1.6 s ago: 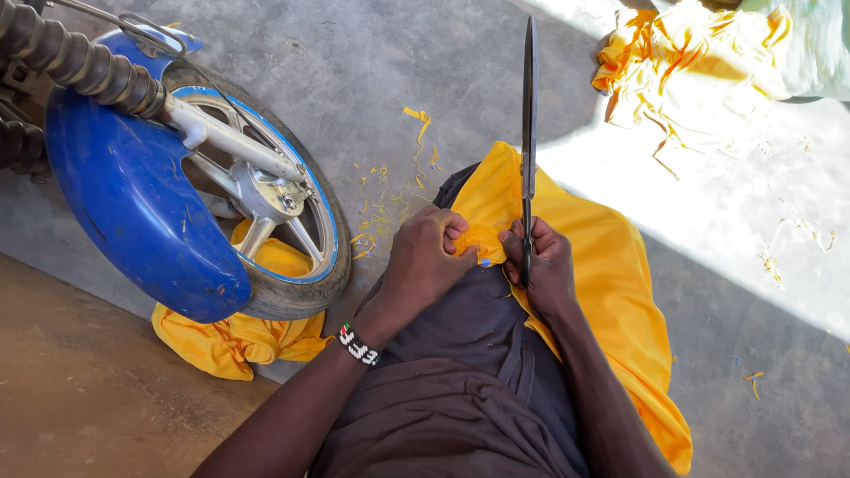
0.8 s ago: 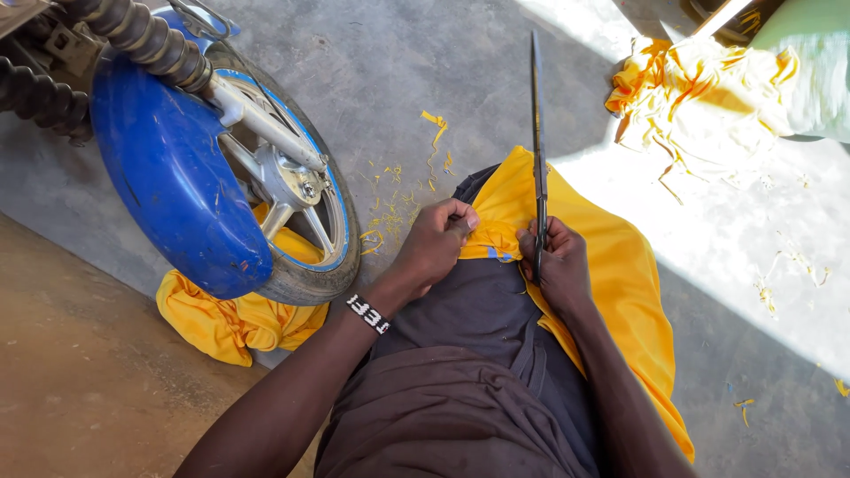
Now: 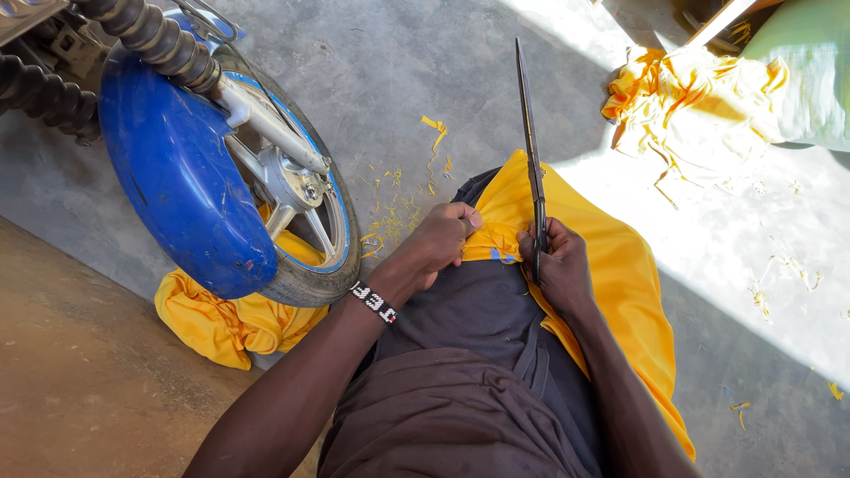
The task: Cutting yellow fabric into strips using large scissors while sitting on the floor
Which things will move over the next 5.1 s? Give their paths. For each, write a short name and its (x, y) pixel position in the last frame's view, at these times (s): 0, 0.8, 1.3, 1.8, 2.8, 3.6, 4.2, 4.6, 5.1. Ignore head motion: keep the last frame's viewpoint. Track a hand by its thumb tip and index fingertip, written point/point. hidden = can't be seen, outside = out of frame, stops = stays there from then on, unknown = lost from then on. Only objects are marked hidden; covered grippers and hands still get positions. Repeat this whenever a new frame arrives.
large black-handled scissors: (535, 175) (572, 244) (576, 253) (553, 181) (558, 207) (579, 264) (566, 253) stops
yellow shirt with blue-striped cuffs: (604, 266) (574, 273) (572, 281) (565, 286) (600, 240) (615, 240) stops
left hand: (474, 219)/(482, 228) (447, 190)/(455, 194) (453, 189)/(460, 191) (400, 196)/(370, 176) (489, 204)/(487, 186) (526, 233)/(513, 177) (532, 235)/(512, 179) (533, 228)/(517, 189) (537, 234)/(521, 185)
right hand: (519, 233)/(530, 245) (590, 315)/(638, 315) (633, 331)/(646, 308) (540, 254)/(561, 246) (547, 281)/(569, 279) (578, 341)/(628, 341) (553, 330)/(612, 326) (557, 346)/(620, 337) (556, 337)/(619, 333)

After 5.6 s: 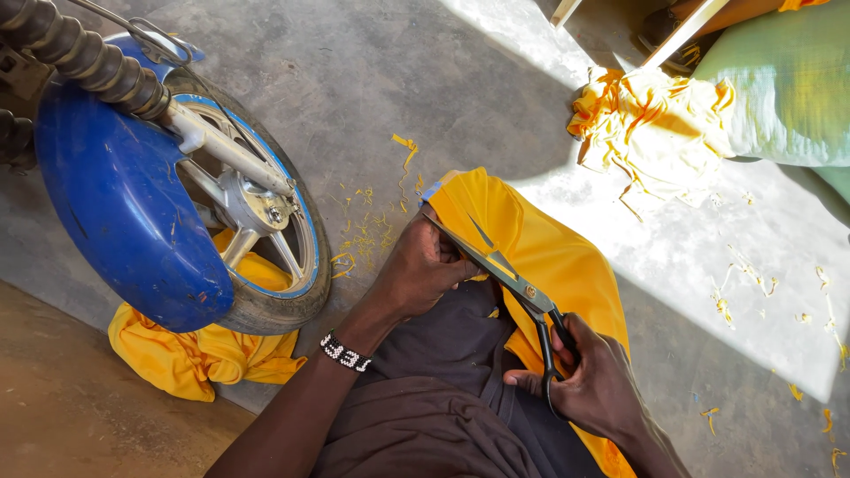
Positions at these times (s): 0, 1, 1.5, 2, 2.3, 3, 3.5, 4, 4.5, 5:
large black-handled scissors: (527, 289) (527, 290) (543, 300) (541, 293) (556, 305) (543, 296) (530, 290) (667, 236) (733, 255) (804, 276)
yellow shirt with blue-striped cuffs: (560, 268) (561, 270) (561, 270) (567, 274) (574, 277) (567, 274) (564, 271) (595, 327) (662, 321) (559, 273)
left hand: (493, 270)/(476, 221) (488, 270)/(470, 229) (488, 255)/(486, 211) (500, 269)/(483, 240) (502, 252)/(501, 218) (506, 278)/(489, 237) (497, 285)/(479, 244) (561, 343)/(586, 333) (588, 239)/(590, 239) (487, 194)/(486, 197)
right hand: (505, 377)/(569, 359) (507, 375)/(575, 363) (525, 385)/(591, 378) (525, 372)/(588, 373) (533, 385)/(599, 382) (525, 379)/(587, 371) (520, 367)/(575, 362) (628, 304)/(628, 296) outside (717, 333)/(751, 333)

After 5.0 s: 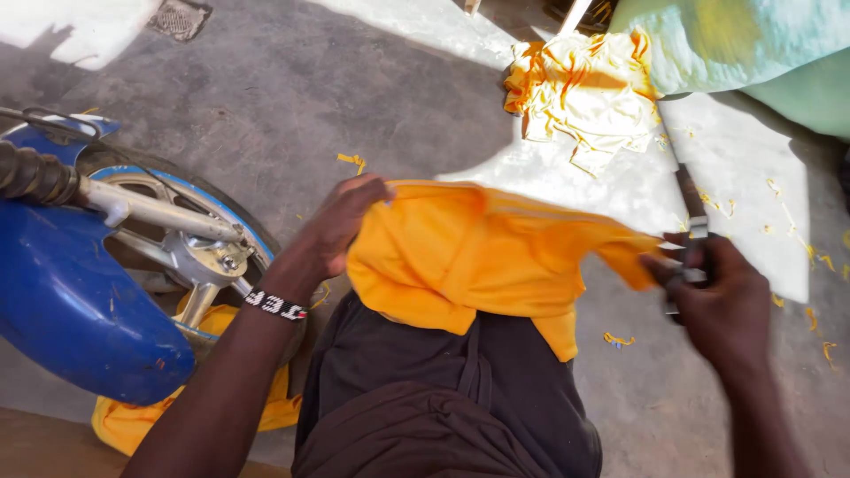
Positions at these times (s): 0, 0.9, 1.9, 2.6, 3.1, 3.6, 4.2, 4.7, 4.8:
large black-handled scissors: (691, 199) (549, 278) (492, 255) (497, 214) (472, 144) (525, 147) (559, 194) (558, 195) (554, 199)
yellow shirt with blue-striped cuffs: (485, 252) (464, 262) (450, 262) (439, 245) (447, 244) (459, 245) (476, 254) (449, 236) (451, 241)
left hand: (395, 197)/(398, 200) (424, 230)/(426, 235) (408, 226)/(411, 232) (325, 220)/(292, 199) (402, 255)/(419, 253) (409, 292)/(424, 292) (434, 321)/(421, 271) (346, 194)/(339, 191) (403, 234)/(389, 209)
right hand: (634, 271)/(664, 262) (559, 335)/(594, 337) (540, 314)/(553, 290) (499, 278)/(535, 279) (452, 223)/(487, 214) (492, 206)/(510, 209) (514, 249)/(536, 248) stops

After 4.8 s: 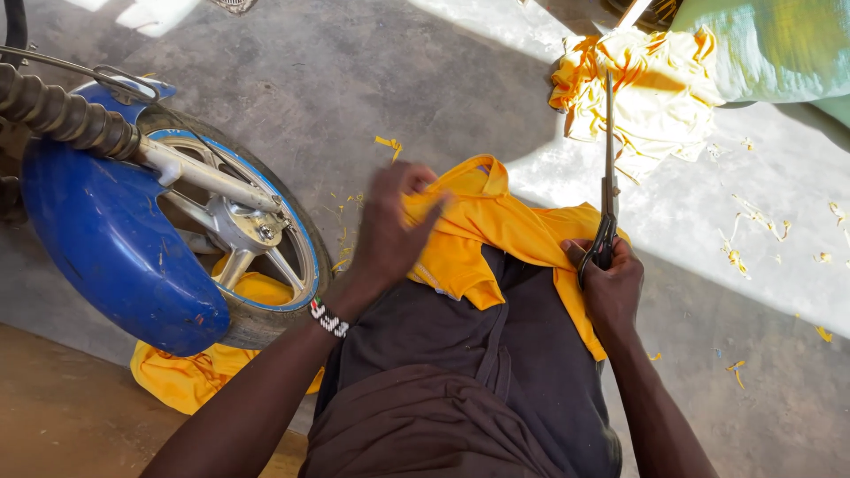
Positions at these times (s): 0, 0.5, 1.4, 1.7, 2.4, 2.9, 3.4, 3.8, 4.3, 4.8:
large black-handled scissors: (608, 194) (608, 195) (642, 195) (733, 213) (465, 179) (517, 164) (486, 190) (484, 191) (490, 210) (529, 250)
yellow shirt with blue-striped cuffs: (494, 226) (485, 223) (524, 236) (579, 231) (521, 215) (509, 215) (532, 227) (532, 227) (508, 227) (498, 227)
left hand: (447, 213)/(436, 187) (369, 224)/(370, 215) (431, 208)/(431, 208) (433, 172)/(435, 173) (402, 206)/(391, 178) (418, 213)/(418, 190) (408, 216)/(418, 196) (442, 236)/(424, 228) (411, 225)/(419, 226) (416, 231)/(421, 234)
right hand: (558, 239)/(580, 248) (558, 244)/(581, 255) (617, 263)/(630, 262) (700, 286)/(711, 299) (486, 242)/(497, 234) (496, 226)/(513, 232) (476, 239)/(489, 252) (479, 244)/(493, 257) (490, 268)/(520, 264) (558, 304)/(579, 293)

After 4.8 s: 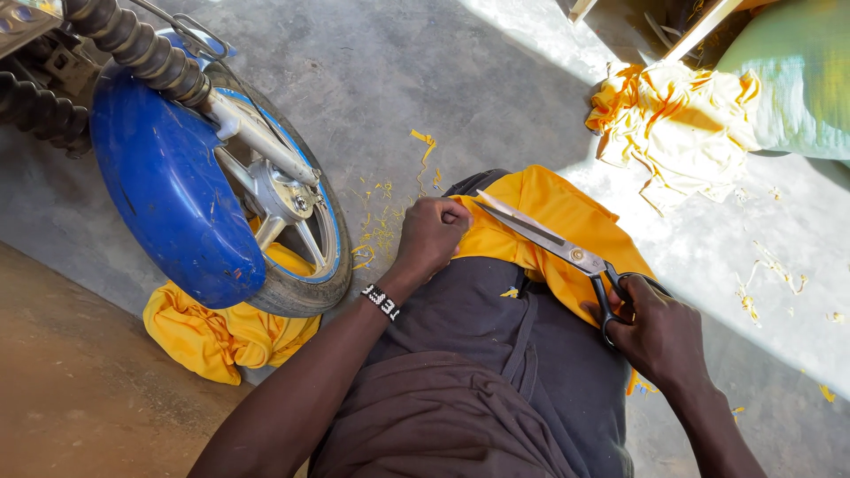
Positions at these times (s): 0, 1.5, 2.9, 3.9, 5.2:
large black-handled scissors: (574, 254) (583, 266) (563, 271) (546, 265) (558, 272)
left hand: (469, 218)/(472, 221) (453, 226)/(458, 231) (448, 220)/(451, 226) (430, 232)/(438, 226) (436, 227)/(439, 228)
right hand: (596, 310)/(620, 303) (605, 320)/(643, 305) (573, 329)/(619, 334) (567, 320)/(606, 322) (602, 332)/(631, 326)

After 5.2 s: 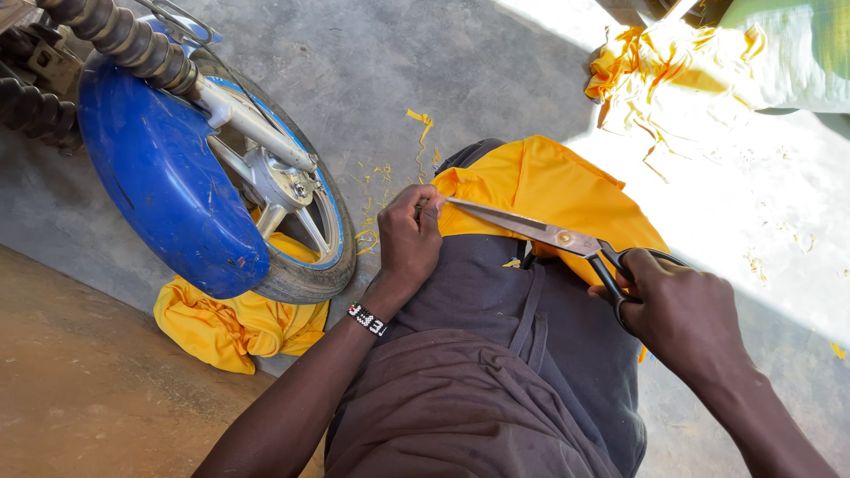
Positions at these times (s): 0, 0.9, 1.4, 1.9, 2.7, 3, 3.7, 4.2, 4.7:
large black-handled scissors: (563, 239) (570, 237) (572, 240) (560, 234) (521, 174) (511, 148) (587, 106) (568, 118) (563, 125)
yellow shirt with blue-striped cuffs: (552, 199) (553, 199) (550, 197) (548, 196) (558, 198) (571, 201) (570, 180) (586, 175) (589, 177)
left hand: (436, 201)/(439, 202) (447, 197)/(448, 203) (443, 196)/(444, 202) (439, 198)/(443, 201) (446, 214)/(436, 213) (489, 228)/(492, 226) (498, 194)/(518, 170) (499, 189)/(502, 189) (519, 206)/(522, 185)
right hand: (610, 297)/(640, 289) (601, 295)/(643, 283) (596, 302)/(657, 298) (597, 298)/(637, 283) (510, 244)/(539, 249) (476, 221)/(503, 224) (541, 195)/(563, 194) (529, 200)/(549, 197) (530, 203)/(548, 202)

